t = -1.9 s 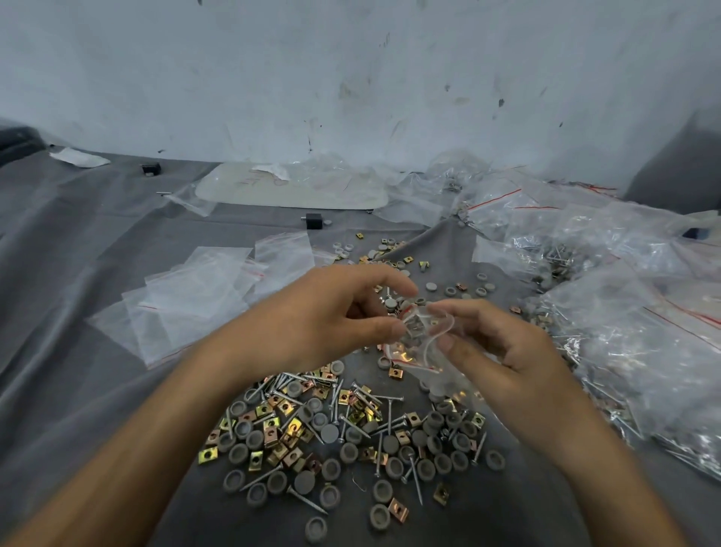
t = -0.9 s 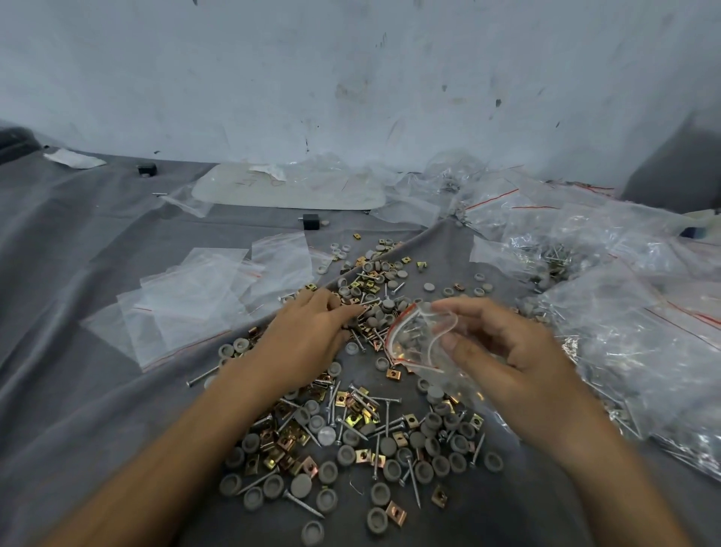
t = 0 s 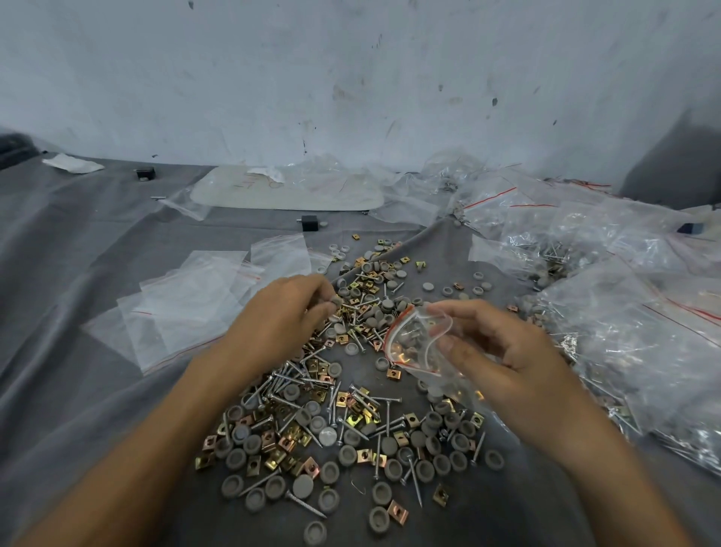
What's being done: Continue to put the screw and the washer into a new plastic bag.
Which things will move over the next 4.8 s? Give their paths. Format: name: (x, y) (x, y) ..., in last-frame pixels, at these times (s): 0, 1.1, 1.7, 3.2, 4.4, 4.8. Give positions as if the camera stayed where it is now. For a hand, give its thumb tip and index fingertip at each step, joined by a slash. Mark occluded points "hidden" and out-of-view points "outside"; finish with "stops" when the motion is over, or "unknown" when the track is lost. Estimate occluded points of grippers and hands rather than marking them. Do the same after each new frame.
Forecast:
clear zip bag with red seal, holding hardware: (435, 361) (435, 365) (451, 356) (444, 361) (449, 360) (450, 360)
left hand: (337, 302)/(334, 305) (409, 336)/(426, 316) (359, 278)/(369, 266) (381, 295)/(381, 298) (348, 332)/(342, 335) (355, 340)/(350, 335)
right hand: (439, 343)/(427, 315) (442, 344)/(426, 309) (454, 330)/(444, 304) (445, 336)/(434, 313) (452, 331)/(442, 303) (453, 331)/(442, 308)

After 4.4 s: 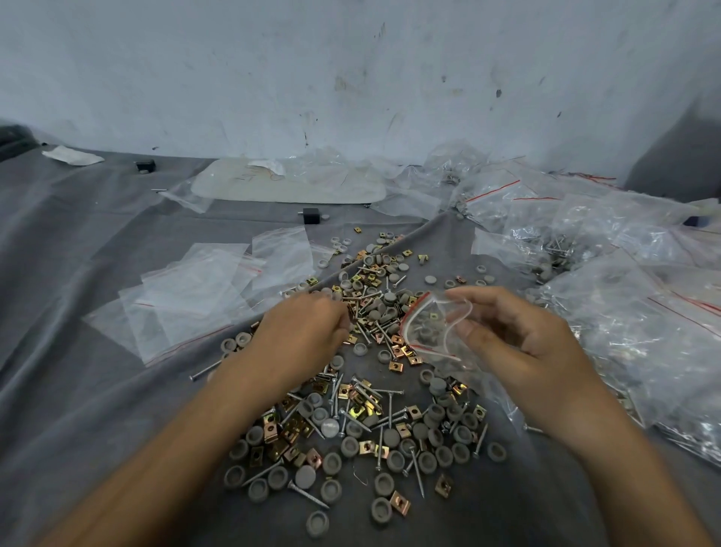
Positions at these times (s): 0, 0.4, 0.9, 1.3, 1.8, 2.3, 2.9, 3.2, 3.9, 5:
clear zip bag with red seal, holding hardware: (453, 352) (454, 352) (450, 353) (452, 352) (476, 337) (468, 343) (466, 345) (455, 349) (455, 352) (460, 347)
brass square washer: hidden hidden hidden hidden hidden hidden hidden (386, 272) (424, 295) hidden
left hand: (350, 324)/(344, 327) (357, 332)/(352, 328) (413, 301)/(425, 306) (428, 306)/(433, 288) (411, 361)/(417, 338) (410, 359)/(411, 340) (382, 334)/(387, 330) (388, 283)/(394, 283) (419, 299)/(421, 304) (398, 364)/(393, 348)
right hand: (455, 323)/(446, 294) (456, 323)/(446, 299) (451, 325)/(437, 302) (450, 324)/(442, 301) (481, 304)/(477, 279) (473, 309)/(467, 282) (473, 311)/(465, 285) (458, 322)/(446, 297) (461, 321)/(449, 297) (466, 320)/(454, 292)

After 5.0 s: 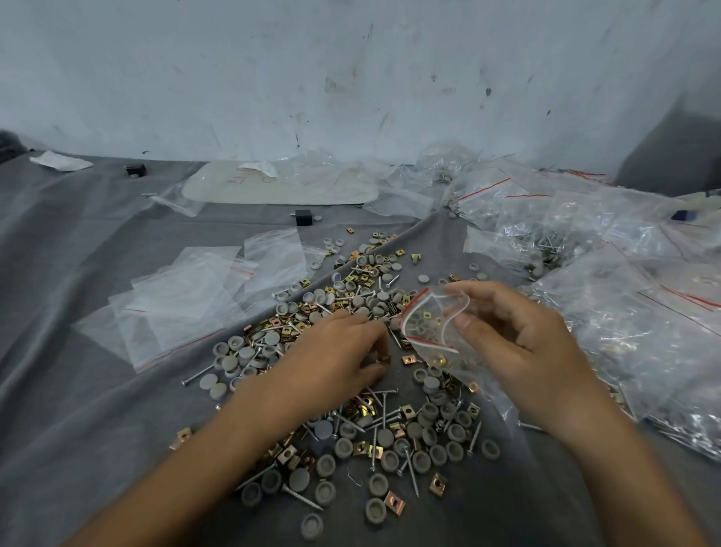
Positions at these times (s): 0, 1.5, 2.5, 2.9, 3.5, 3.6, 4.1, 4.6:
clear zip bag with red seal, holding hardware: (451, 345) (445, 352) (452, 347) (444, 351) (464, 366) (465, 363) (465, 351) (465, 351)
left hand: (392, 363)/(386, 348) (412, 330)/(408, 321) (359, 266)/(367, 264) (328, 337)/(326, 338) (312, 378)/(321, 348) (314, 378)/(320, 351) (329, 382)/(318, 358) (333, 345)/(317, 347)
right hand: (457, 318)/(444, 291) (443, 322)/(434, 295) (455, 316)/(443, 292) (451, 320)/(438, 293) (485, 350)/(477, 331) (480, 334)/(476, 325) (479, 322)/(466, 309) (480, 323)/(465, 309)

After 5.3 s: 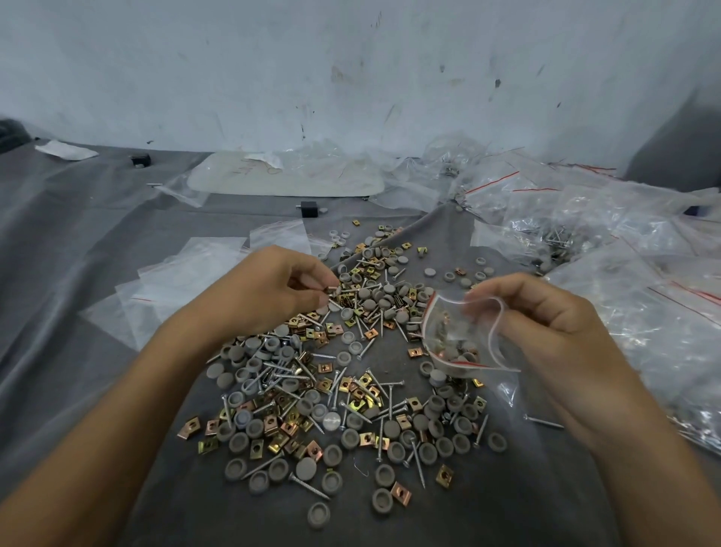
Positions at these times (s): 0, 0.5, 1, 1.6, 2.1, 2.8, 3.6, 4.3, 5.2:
clear zip bag with red seal, holding hardware: (467, 344) (457, 350) (454, 351) (469, 336) (472, 338) (465, 339) (466, 342) stops
silver screw: (331, 294) (328, 286) (429, 324) hidden hidden hidden hidden hidden hidden
left hand: (329, 299)/(339, 287) (334, 299)/(336, 283) (415, 329)/(436, 301) (368, 289)/(365, 290) (372, 324)/(376, 295) (380, 333)/(375, 312) (371, 325)/(368, 319) (383, 288)/(381, 297) (410, 269)/(420, 262)
right hand: (481, 317)/(463, 299) (462, 316)/(449, 305) (452, 318)/(442, 304) (486, 305)/(470, 287) (483, 307)/(470, 286) (475, 310)/(464, 287) stops

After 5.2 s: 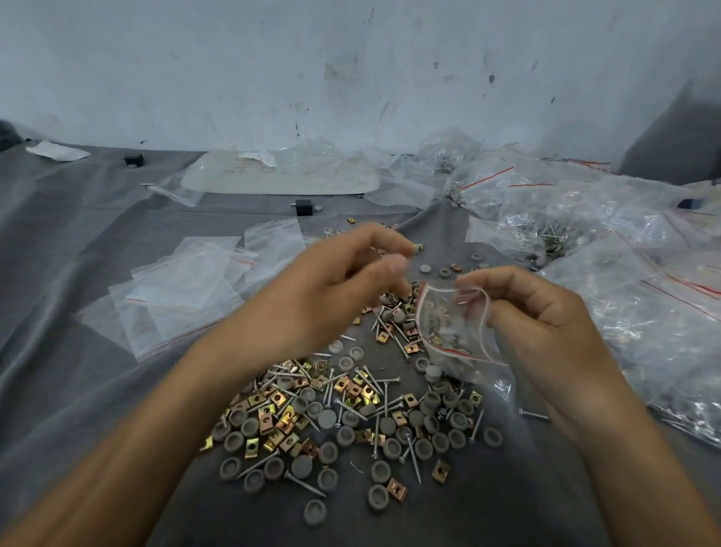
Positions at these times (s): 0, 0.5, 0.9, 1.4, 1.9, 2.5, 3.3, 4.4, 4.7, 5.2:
clear zip bag with red seal, holding hardware: (458, 342) (460, 341) (461, 340) (460, 339) (459, 340) (457, 345) (459, 348) (469, 371) (449, 340) (451, 345)
silver screw: hidden hidden hidden hidden hidden (433, 309) (414, 311) hidden hidden hidden
left hand: (402, 265)/(412, 258) (377, 328)/(400, 306) (370, 324)/(374, 319) (360, 319)/(353, 309) (352, 316)/(343, 314) (424, 311)/(419, 312) (442, 315)/(438, 318) (457, 298)/(462, 290) (436, 263)/(437, 270) (449, 271)/(447, 278)
right hand: (469, 304)/(454, 284) (466, 303)/(456, 283) (471, 305)/(458, 284) (468, 303)/(457, 284) (466, 306)/(451, 285) (463, 309)/(446, 288) (459, 305)/(447, 289) (498, 290)/(485, 290) (532, 244)/(486, 255) (462, 296)/(471, 299)

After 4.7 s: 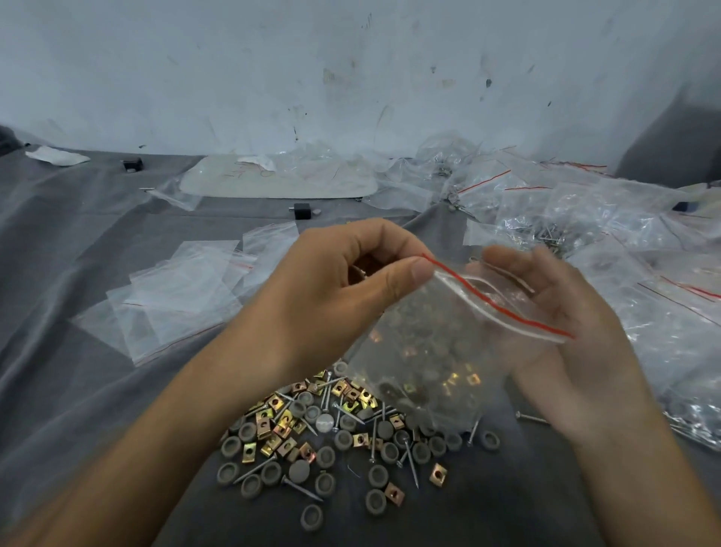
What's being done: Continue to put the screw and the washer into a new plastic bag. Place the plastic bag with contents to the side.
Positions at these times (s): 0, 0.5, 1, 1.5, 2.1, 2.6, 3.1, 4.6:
clear zip bag with red seal, holding hardware: (445, 344) (441, 351) (432, 344) (420, 341) (421, 328) (573, 351) stops
empty clear zip bag: hidden hidden hidden hidden (211, 266) (196, 275) (250, 274) (279, 495)
left hand: (432, 267)/(433, 274) (445, 275)/(442, 282) (446, 280)/(443, 280) (449, 276)/(430, 277) (418, 251)/(417, 252) (210, 293)/(204, 296) (174, 249)/(222, 266) (307, 496)/(333, 471)
right hand: (528, 248)/(482, 258) (457, 300)/(467, 303) (471, 294)/(474, 293) (471, 287)/(478, 294) (497, 291)/(558, 319) (626, 261)/(691, 228) (344, 354)/(356, 302) outside/(269, 493)

